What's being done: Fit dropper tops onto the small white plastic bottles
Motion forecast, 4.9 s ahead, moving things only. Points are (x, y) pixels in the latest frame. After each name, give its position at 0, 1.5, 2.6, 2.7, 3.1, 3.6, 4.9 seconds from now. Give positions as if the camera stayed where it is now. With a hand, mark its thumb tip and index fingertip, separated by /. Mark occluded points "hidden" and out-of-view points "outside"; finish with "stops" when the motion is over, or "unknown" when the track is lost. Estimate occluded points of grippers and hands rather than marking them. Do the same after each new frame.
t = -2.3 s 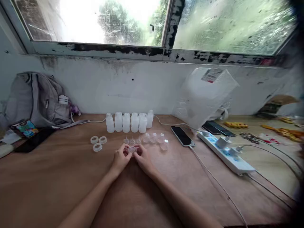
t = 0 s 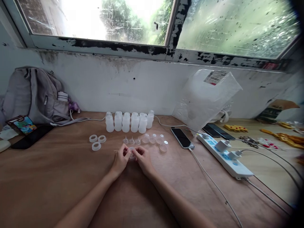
left hand: (131, 150)/(129, 153) (131, 152)/(130, 151) (129, 147)/(129, 147) (130, 147)/(130, 146) (130, 144)/(132, 147) stops
right hand: (133, 149)/(132, 153) (133, 151)/(132, 150) (137, 145)/(133, 143) (135, 147)/(132, 145) (135, 146)/(132, 149) (136, 144)/(137, 150) (137, 145)/(138, 155)

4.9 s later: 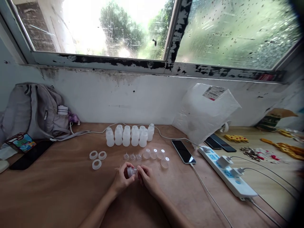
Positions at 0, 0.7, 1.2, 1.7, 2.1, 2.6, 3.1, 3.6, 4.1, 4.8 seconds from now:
white screw collar ring: (130, 172) (127, 174) (124, 174) (124, 174) (123, 173) (124, 170) (124, 159) (124, 162) stops
clear dropper tip: (135, 171) (128, 174) (125, 174) (125, 175) (123, 173) (124, 170) (121, 159) hidden hidden hidden
small white plastic bottle: (142, 130) (142, 130) (143, 130) (143, 129) (142, 114) (137, 163) (134, 166) stops
left hand: (134, 176)/(133, 169) (128, 175)/(128, 171) (128, 175)/(124, 175) (127, 174)/(125, 175) (126, 174)/(124, 174) (126, 168)/(123, 167) (120, 160)/(121, 159) (122, 161)/(122, 160) (125, 164)/(124, 161) (125, 163)/(125, 161)
right hand: (138, 166)/(139, 176) (143, 137)/(142, 138) (142, 129)/(141, 123) (141, 125)/(142, 121) (147, 108)/(149, 106) (139, 160)/(141, 156) (131, 171)/(133, 160) (134, 171)/(132, 158) stops

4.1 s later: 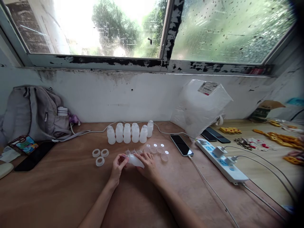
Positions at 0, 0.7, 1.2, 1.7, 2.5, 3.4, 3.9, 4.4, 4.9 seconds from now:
white screw collar ring: (127, 158) (127, 158) (127, 158) (127, 158) (126, 159) (124, 163) (123, 168) (123, 169) (132, 155)
clear dropper tip: hidden hidden hidden hidden hidden (120, 159) (120, 162) (120, 163) (131, 149)
small white plastic bottle: (136, 161) (136, 162) (136, 162) (136, 162) (134, 163) (131, 175) (131, 187) (132, 188) (135, 170)
left hand: (128, 158)/(126, 156) (127, 158)/(127, 156) (128, 158)/(127, 157) (125, 158)/(127, 154) (125, 157)/(124, 154) (126, 159)/(131, 157) (127, 171)/(129, 172) (127, 170)/(129, 171) (135, 164)/(135, 158)
right hand: (139, 166)/(134, 154) (138, 167)/(134, 154) (139, 166)/(136, 156) (137, 167)/(135, 155) (137, 167)/(133, 156) (126, 177)/(128, 166) (129, 184)/(123, 188) (130, 182)/(124, 192) (138, 160)/(134, 164)

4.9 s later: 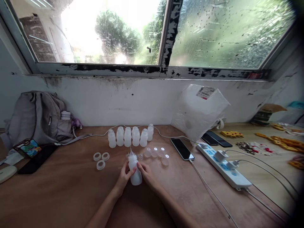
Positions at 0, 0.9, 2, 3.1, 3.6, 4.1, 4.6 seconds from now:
white screw collar ring: (133, 158) (131, 156) (143, 164) (143, 165) (143, 167) (144, 172) (145, 176)
clear dropper tip: (131, 153) (132, 150) (146, 161) (146, 162) (147, 164) (147, 172) (149, 176)
small white plastic bottle: (135, 173) (130, 169) (136, 173) (135, 175) (135, 175) stops
clear plastic cap: (165, 160) (149, 159) (147, 160) (147, 162) (147, 163) (148, 172) (150, 176)
left hand: (135, 167)/(135, 161) (132, 165)/(132, 160) (139, 173)/(137, 166) (139, 175)/(137, 169) (139, 176)/(137, 169) (129, 165)/(133, 170) (129, 165)/(133, 172)
right hand: (138, 163)/(134, 168) (147, 161)/(146, 156) (149, 157)/(148, 153) (147, 160)/(145, 157) (147, 161)/(146, 158) (145, 162)/(142, 164) (146, 158)/(143, 169)

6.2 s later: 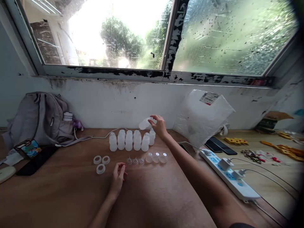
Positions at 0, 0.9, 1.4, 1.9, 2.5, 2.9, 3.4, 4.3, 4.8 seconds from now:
small white plastic bottle: (144, 125) (144, 136) stops
clear plastic cap: (153, 120) (145, 128) stops
white screw collar ring: (101, 169) (100, 166) (124, 172) (128, 172) (128, 169) (136, 171) (136, 176) stops
clear dropper tip: (142, 161) (142, 161) (142, 161) (142, 162) (135, 171) (137, 171) (136, 176) stops
left hand: (125, 165)/(125, 165) (104, 163)/(104, 162) (128, 171)/(128, 172) (128, 170)/(124, 162) (129, 172)/(127, 165) (138, 175)/(136, 166) (138, 179)/(137, 170) (135, 174)/(136, 170) (134, 177)/(136, 172)
right hand: (149, 120)/(149, 117) (144, 131)/(144, 128) (145, 134)/(143, 133) (145, 167)/(140, 161) (141, 178)/(134, 172) (147, 172)/(141, 171) (146, 172)/(140, 170) (138, 174)/(137, 171) (139, 177)/(137, 172)

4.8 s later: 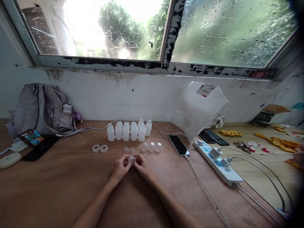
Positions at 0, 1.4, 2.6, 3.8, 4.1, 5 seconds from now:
white screw collar ring: (132, 160) (132, 162) (132, 161) (129, 161) (129, 162) (138, 154)
clear dropper tip: (132, 160) (132, 161) (132, 161) (130, 161) (132, 161) (140, 155)
left hand: (130, 163)/(132, 159) (131, 160)/(131, 163) (130, 163)/(131, 161) (131, 164)/(131, 156) (132, 165)/(132, 158) (134, 116)/(133, 116)
right hand: (134, 162)/(133, 158) (133, 159)/(132, 161) (134, 163)/(132, 160) (134, 160)/(136, 159) (135, 158)/(136, 160) (143, 151)/(143, 154)

